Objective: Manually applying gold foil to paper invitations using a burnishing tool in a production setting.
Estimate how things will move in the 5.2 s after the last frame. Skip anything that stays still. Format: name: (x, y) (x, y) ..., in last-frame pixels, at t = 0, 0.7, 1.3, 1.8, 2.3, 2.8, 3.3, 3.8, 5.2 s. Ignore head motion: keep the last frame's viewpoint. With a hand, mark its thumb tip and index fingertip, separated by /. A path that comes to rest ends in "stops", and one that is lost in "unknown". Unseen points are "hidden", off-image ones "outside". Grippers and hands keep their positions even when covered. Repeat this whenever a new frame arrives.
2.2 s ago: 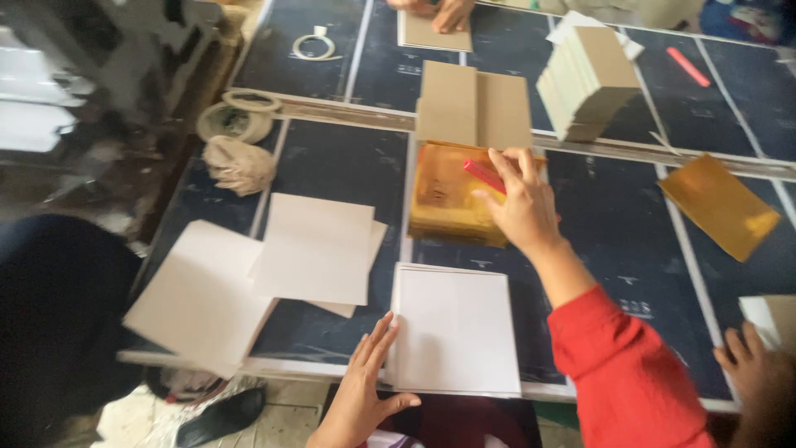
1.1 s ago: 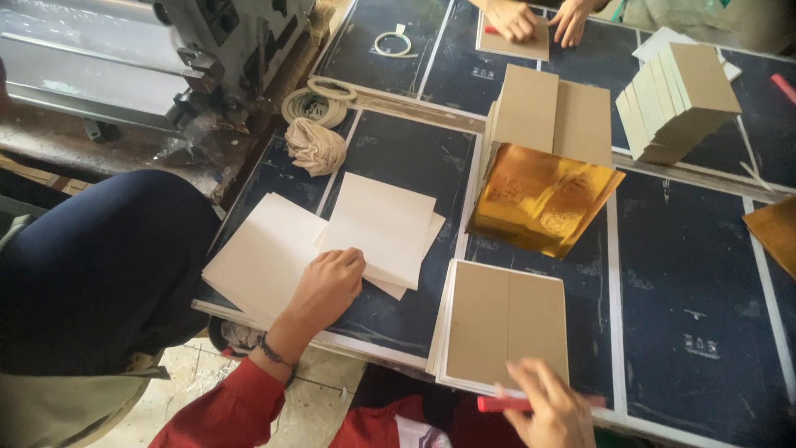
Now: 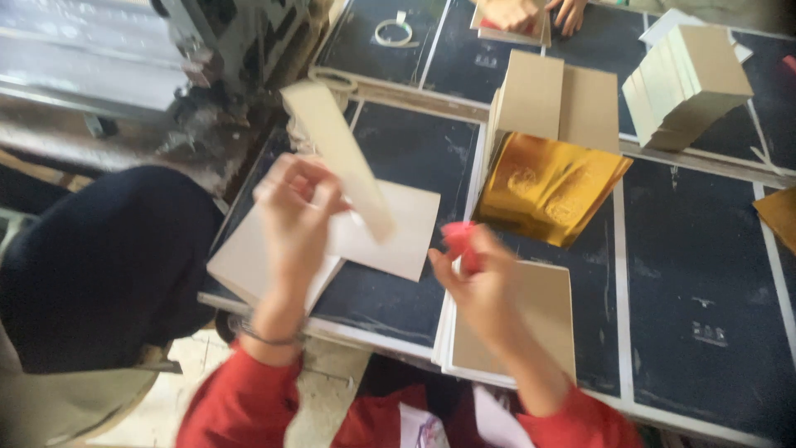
red burnishing stick: (463, 246) (659, 356) (616, 372) (607, 362) (602, 353) (601, 354) (506, 354) (534, 308) (598, 192)
white paper sheet: (338, 159) (545, 289) (526, 314) (524, 313) (524, 314) (522, 312) (515, 312) stops
left hand: (334, 183)/(337, 182) (468, 313)/(451, 299) (460, 338)/(456, 335) (457, 338)/(450, 337) (456, 340)/(451, 337) (458, 346)/(458, 331) (497, 423)/(519, 396) (502, 414)/(522, 390) (447, 341)/(446, 311)
right hand: (429, 251)/(446, 245) (604, 338)/(617, 340) (578, 360)/(587, 360) (567, 360)/(584, 358) (561, 358)/(582, 356) (567, 359)/(597, 350) (491, 351)/(460, 329) (524, 304)/(497, 289) (587, 201)/(595, 182)

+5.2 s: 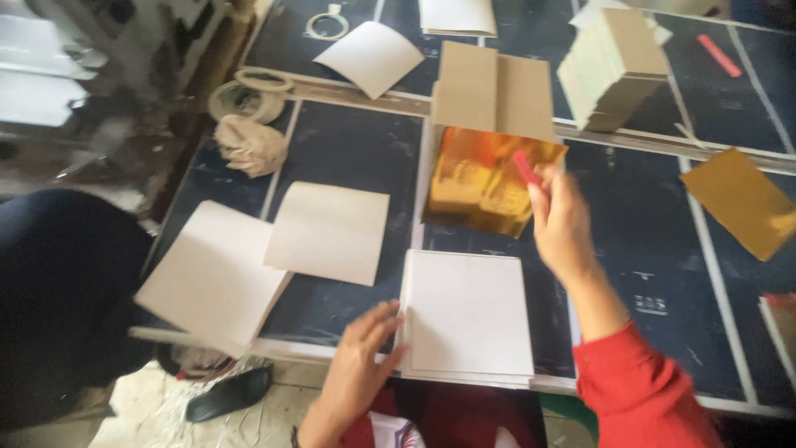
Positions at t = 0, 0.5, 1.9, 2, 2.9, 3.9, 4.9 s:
red burnishing stick: (537, 184) (543, 227) (589, 350) (586, 358) (571, 359) (560, 342) (479, 358)
gold foil board with brown back: (489, 180) (469, 211) (497, 377) (497, 377) hidden hidden hidden
white paper sheet: (328, 231) (328, 231) (462, 316) (464, 317) (480, 313) (471, 315) (468, 312)
left hand: (404, 348)/(400, 318) (255, 231)/(268, 205) (454, 262)/(441, 265) (451, 252)/(443, 253) (418, 350)/(411, 348) (414, 352)/(409, 350) (465, 424)/(481, 393)
right hand: (527, 194)/(534, 174) (527, 228)/(520, 216) (547, 346)/(550, 347) (551, 349)/(554, 348) (539, 352)/(544, 352) (527, 349)/(532, 350) (463, 353)/(427, 336)

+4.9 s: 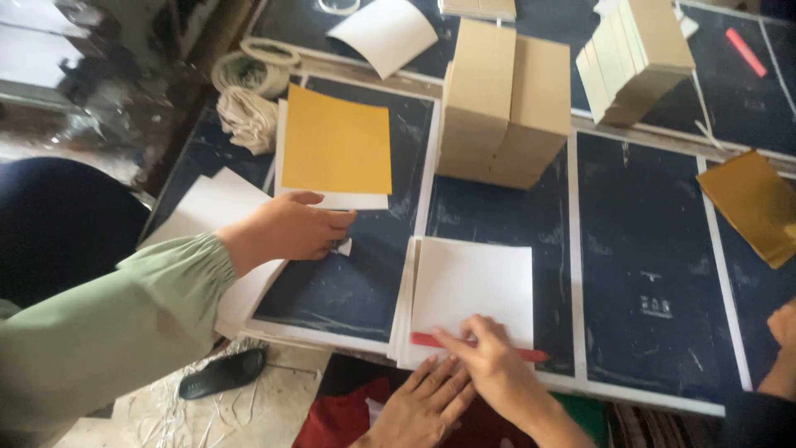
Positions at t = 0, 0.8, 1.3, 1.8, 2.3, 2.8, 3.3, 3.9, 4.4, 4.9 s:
red burnishing stick: (479, 347) (465, 346) (531, 289) (544, 263) (524, 303) (522, 302) (554, 337) (613, 340) (548, 337) (536, 324)
stack of white-lined cards: (468, 305) (468, 305) (468, 305) (468, 305) (463, 307) (461, 304) (483, 301) (506, 293) (499, 288) (492, 295)
left hand: (461, 413)/(479, 383) (450, 403)/(469, 383) (436, 352)/(436, 315) (441, 344)/(417, 284) (415, 279)/(391, 267) (419, 279)/(404, 264) (435, 284)/(408, 230) (449, 290)/(443, 230) (456, 285)/(442, 218) (441, 300)/(438, 254)
right hand: (462, 342)/(427, 323) (458, 319)/(441, 320) (506, 286)/(520, 289) (545, 269)/(538, 247) (508, 312)/(516, 316) (498, 307)/(515, 317) (526, 321)/(534, 304) (587, 323)/(595, 278) (517, 320)/(580, 276) (506, 326)/(531, 305)

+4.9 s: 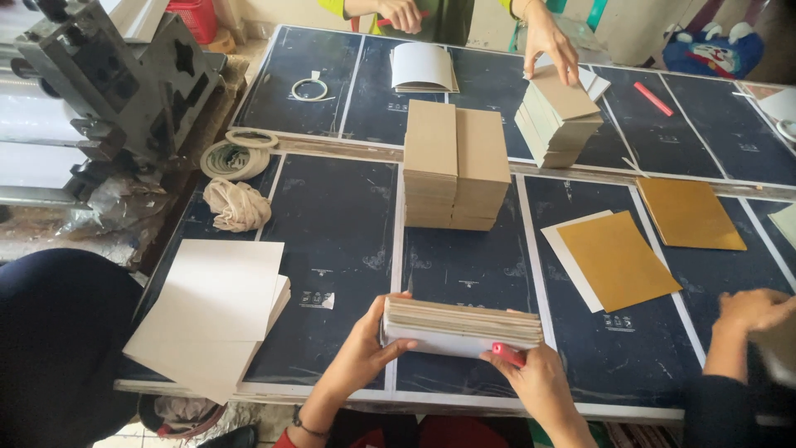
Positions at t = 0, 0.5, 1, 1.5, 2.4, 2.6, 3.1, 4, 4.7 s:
red burnishing stick: (510, 356) (526, 331) (507, 340) (523, 307) (547, 347) (549, 350) (539, 319) (523, 189) (532, 274)
stack of white-lined cards: (460, 331) (454, 333) (450, 353) stops
gold foil board with brown back: hidden hidden (489, 137) (489, 137) (489, 137) (489, 137) (489, 137) (492, 133) (473, 216)
left hand: (415, 341)/(409, 300) (408, 353)/(396, 351) (397, 354)/(375, 390) (375, 358)/(372, 331) (373, 356)/(371, 359) (372, 357)/(368, 364) (350, 351)/(351, 343) (363, 288)/(363, 274) (438, 222)/(431, 201)
right hand: (483, 361)/(503, 338) (493, 342)/(507, 332) (480, 343)/(515, 352) (498, 312)/(508, 316) (528, 339)/(540, 333) (530, 339)/(540, 332) (527, 322)/(543, 327) (512, 184)/(500, 161) (500, 272)/(536, 267)

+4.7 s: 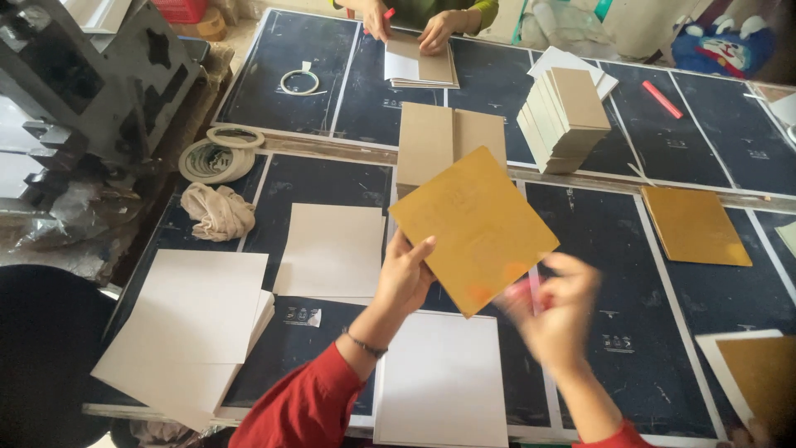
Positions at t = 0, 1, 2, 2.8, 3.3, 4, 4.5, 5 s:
red burnishing stick: (535, 296) (503, 240) outside (432, 389) (362, 395) (496, 374) (544, 424) (559, 418)
gold foil board with brown back: hidden hidden (429, 379) (399, 420) stops
white paper sheet: (331, 250) (331, 250) (327, 239) (262, 259) (278, 324) (339, 354) (444, 383) (461, 367)
white paper sheet: hidden hidden (353, 283) (247, 292) (287, 344) (279, 335) stops
left hand: (436, 235)/(429, 211) (385, 254)/(386, 232) (327, 276)/(332, 282) (211, 302)/(216, 295) (294, 371)/(290, 378) (258, 411)/(276, 393) (380, 431)/(383, 422) (393, 413)/(389, 410)
right hand: (501, 292)/(540, 289) (497, 232)/(496, 196) outside/(461, 419) (412, 409)/(408, 375) (348, 394)/(327, 382) (486, 339)/(459, 349) (514, 421)/(518, 411) (526, 411)/(530, 407)

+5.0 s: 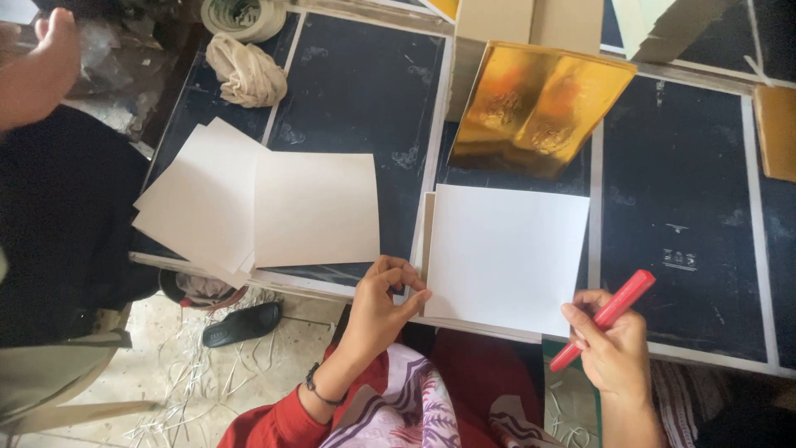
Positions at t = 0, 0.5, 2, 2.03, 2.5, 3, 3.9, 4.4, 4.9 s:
red burnishing stick: (603, 320) (585, 313) (572, 299) (571, 298) (476, 306) (488, 290) (572, 235) (562, 120) (583, 106)
white paper sheet: (505, 259) (495, 259) (487, 262) stops
left hand: (428, 294)/(424, 292) (421, 293)/(418, 292) (417, 293)/(422, 283) (417, 292)/(422, 287) (464, 367)/(484, 347) (461, 360)/(481, 347) (470, 364)/(494, 333) (427, 343)/(434, 311) (330, 295)/(334, 270)
right hand: (566, 310)/(571, 308) (552, 304)/(556, 300) (539, 314)/(554, 310) (540, 314)/(557, 308) (460, 305)/(427, 282) (465, 282)/(444, 270) (547, 227)/(536, 200) (547, 112)/(552, 70) (560, 106)/(560, 72)

